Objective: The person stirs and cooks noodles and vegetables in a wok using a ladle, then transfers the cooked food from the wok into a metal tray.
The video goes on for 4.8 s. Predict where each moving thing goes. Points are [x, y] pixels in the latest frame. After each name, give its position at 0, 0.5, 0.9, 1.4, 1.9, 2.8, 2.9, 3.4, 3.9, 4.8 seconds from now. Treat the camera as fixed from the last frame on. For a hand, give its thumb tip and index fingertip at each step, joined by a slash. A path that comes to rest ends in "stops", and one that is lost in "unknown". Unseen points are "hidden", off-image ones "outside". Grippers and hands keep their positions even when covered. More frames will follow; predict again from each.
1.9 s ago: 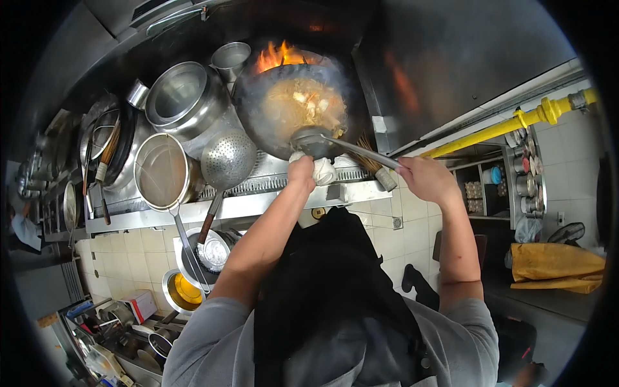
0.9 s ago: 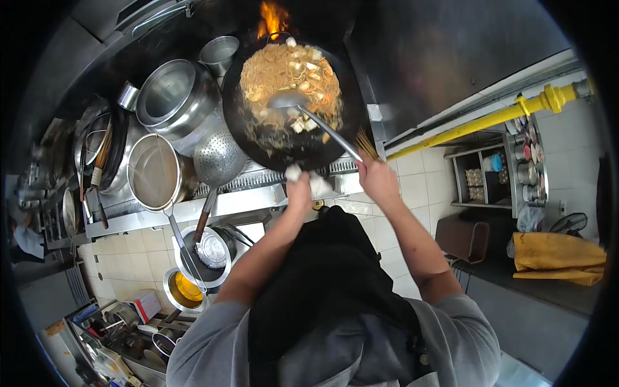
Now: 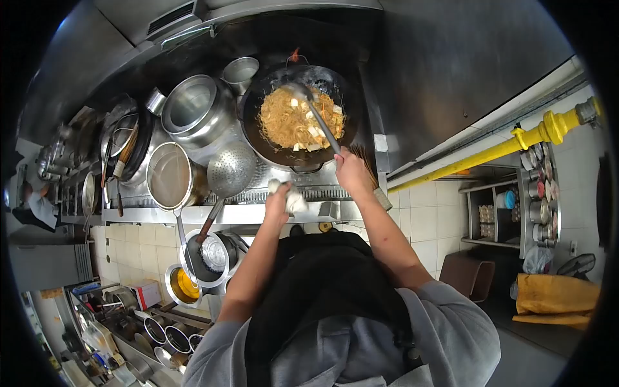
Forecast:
black wok with noodles: [301, 118] [301, 118] [300, 115] [297, 130] [292, 136] [293, 141] [294, 132] [300, 119] [300, 115] [297, 115]
long metal ladle: [318, 118] [334, 130] [352, 157] [323, 165] [326, 197] [324, 186] [321, 172] [331, 159] [327, 129] [335, 119]
white cloth: [292, 199] [299, 206] [308, 176] [309, 187] [310, 202] [313, 198] [312, 196] [308, 179] [307, 179] [295, 201]
left hand: [289, 186]/[290, 183] [289, 191]/[296, 191] [302, 159]/[309, 161] [302, 176]/[306, 176] [300, 186]/[304, 186] [302, 184]/[306, 182] [302, 188]/[305, 186] [299, 165]/[304, 165] [298, 161]/[302, 162] [283, 189]/[286, 188]
right hand: [340, 155]/[343, 151] [361, 164]/[361, 159] [390, 186]/[391, 173] [356, 189]/[360, 183] [367, 226]/[371, 214] [365, 213]/[369, 202] [356, 203]/[360, 193] [365, 211]/[369, 199] [348, 165]/[352, 156] [356, 158]/[358, 159]

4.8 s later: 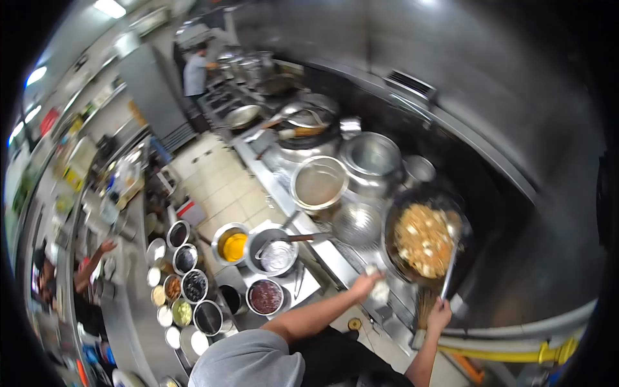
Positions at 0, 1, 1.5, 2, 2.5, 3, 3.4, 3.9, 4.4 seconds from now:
long metal ladle: [451, 263] [354, 231] [338, 231] stops
white cloth: [378, 288] [264, 332] [281, 341] [298, 357] [306, 358] stops
left hand: [381, 274]/[381, 275] [269, 328]/[272, 322] [284, 336]/[285, 329] [302, 352]/[302, 346] [311, 353]/[310, 347] [317, 351]/[316, 346] stops
right hand: [437, 299]/[437, 301] [332, 263]/[347, 256] [372, 325]/[369, 328] [381, 326]/[376, 325] [383, 329]/[380, 327] stops

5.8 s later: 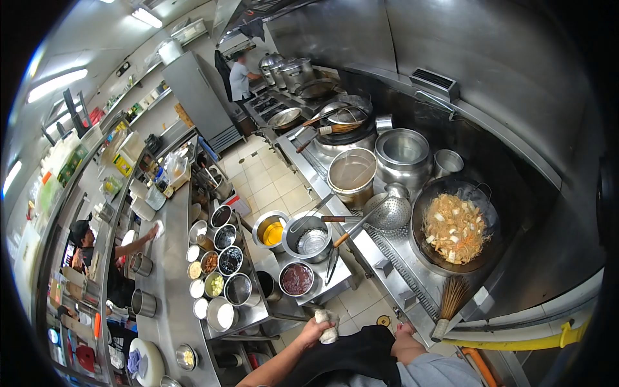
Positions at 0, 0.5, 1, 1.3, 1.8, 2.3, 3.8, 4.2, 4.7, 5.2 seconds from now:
black wok with noodles: [456, 225] [456, 225] [456, 225] [456, 225] [456, 225] [457, 225] [443, 226] [443, 226] [443, 226] hidden
white cloth: [327, 327] [326, 326] [327, 324] [340, 317] [399, 269] [421, 244] [362, 287] [274, 317] outside outside
left hand: [333, 323]/[333, 320] [332, 322]/[333, 318] [334, 322]/[334, 317] [349, 315]/[350, 311] [409, 260]/[413, 267] [430, 242]/[436, 248] [376, 281]/[376, 280] [273, 316]/[268, 311] [206, 384]/outside outside
right hand: [405, 323]/[409, 320] [405, 322]/[408, 321] [409, 318]/[410, 318] [402, 318]/[404, 320] [402, 319]/[410, 317] [402, 321]/[404, 321] [401, 326]/[403, 327] [390, 346]/[392, 348] [364, 319]/[368, 318] outside

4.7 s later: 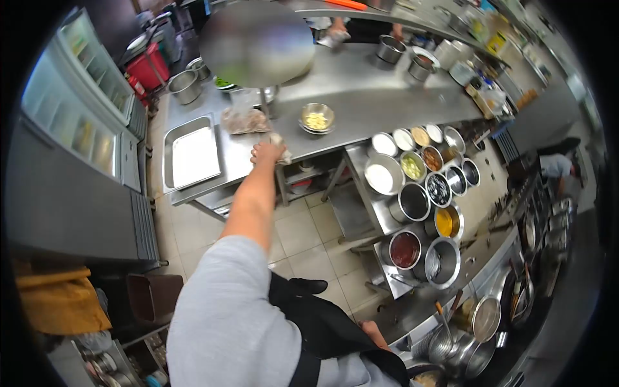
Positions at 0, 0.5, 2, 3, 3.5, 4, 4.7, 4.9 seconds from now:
left hand: [287, 143]/[264, 143] [235, 269]/[230, 257] [120, 168]/[121, 173] [175, 24]/[177, 26] outside outside [187, 43]/[189, 44] [183, 50]/[181, 53]
right hand: [357, 320]/[356, 323] [213, 271]/[208, 257] [114, 106]/[119, 106] [161, 37]/[165, 39] [185, 55]/[185, 60] [178, 78]/[177, 82] [195, 71]/[194, 76] [207, 61]/[205, 65]

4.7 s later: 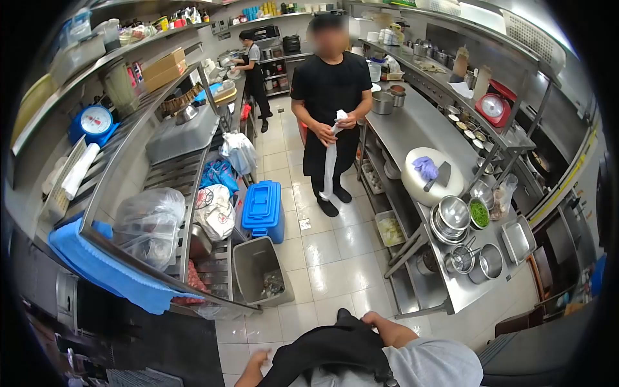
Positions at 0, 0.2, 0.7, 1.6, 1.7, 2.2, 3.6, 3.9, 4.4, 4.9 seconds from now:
left hand: [270, 352]/[264, 351] [282, 361]/[281, 364] [266, 318]/[264, 321] [263, 286]/[261, 287] [268, 282]/[267, 282] [266, 310]/[266, 309] [197, 77]/[201, 58] [231, 68]/[232, 52] [215, 74]/[213, 66] [221, 82]/[220, 79]
right hand: [358, 324]/[362, 327] [361, 298]/[364, 304] [346, 287]/[349, 293] [339, 320]/[339, 322] [342, 323]/[343, 324] [341, 321]/[340, 322] [339, 228]/[342, 232] [343, 225]/[349, 229] [323, 199]/[328, 203] [309, 176]/[311, 180]

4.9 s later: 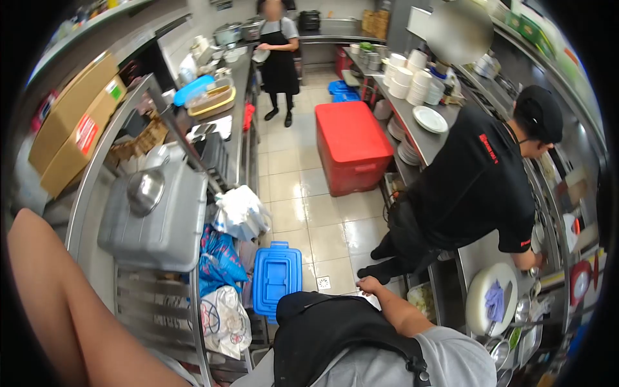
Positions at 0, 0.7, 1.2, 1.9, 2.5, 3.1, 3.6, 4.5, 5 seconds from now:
left hand: [206, 302]/[193, 267] [256, 224]/[249, 187] [363, 279]/[356, 261] [328, 341]/[322, 344] [340, 342]/[329, 345] [319, 352]/[314, 353] [329, 355]/[325, 355] [337, 345]/[330, 347] [342, 343]/[333, 343]
right hand: [356, 284]/[357, 287] [372, 301]/[373, 308] [380, 332]/[379, 339] outside [389, 382]/[387, 382] [391, 368]/[390, 367] [392, 370]/[388, 373] [390, 378]/[386, 382] [393, 383]/[391, 386]

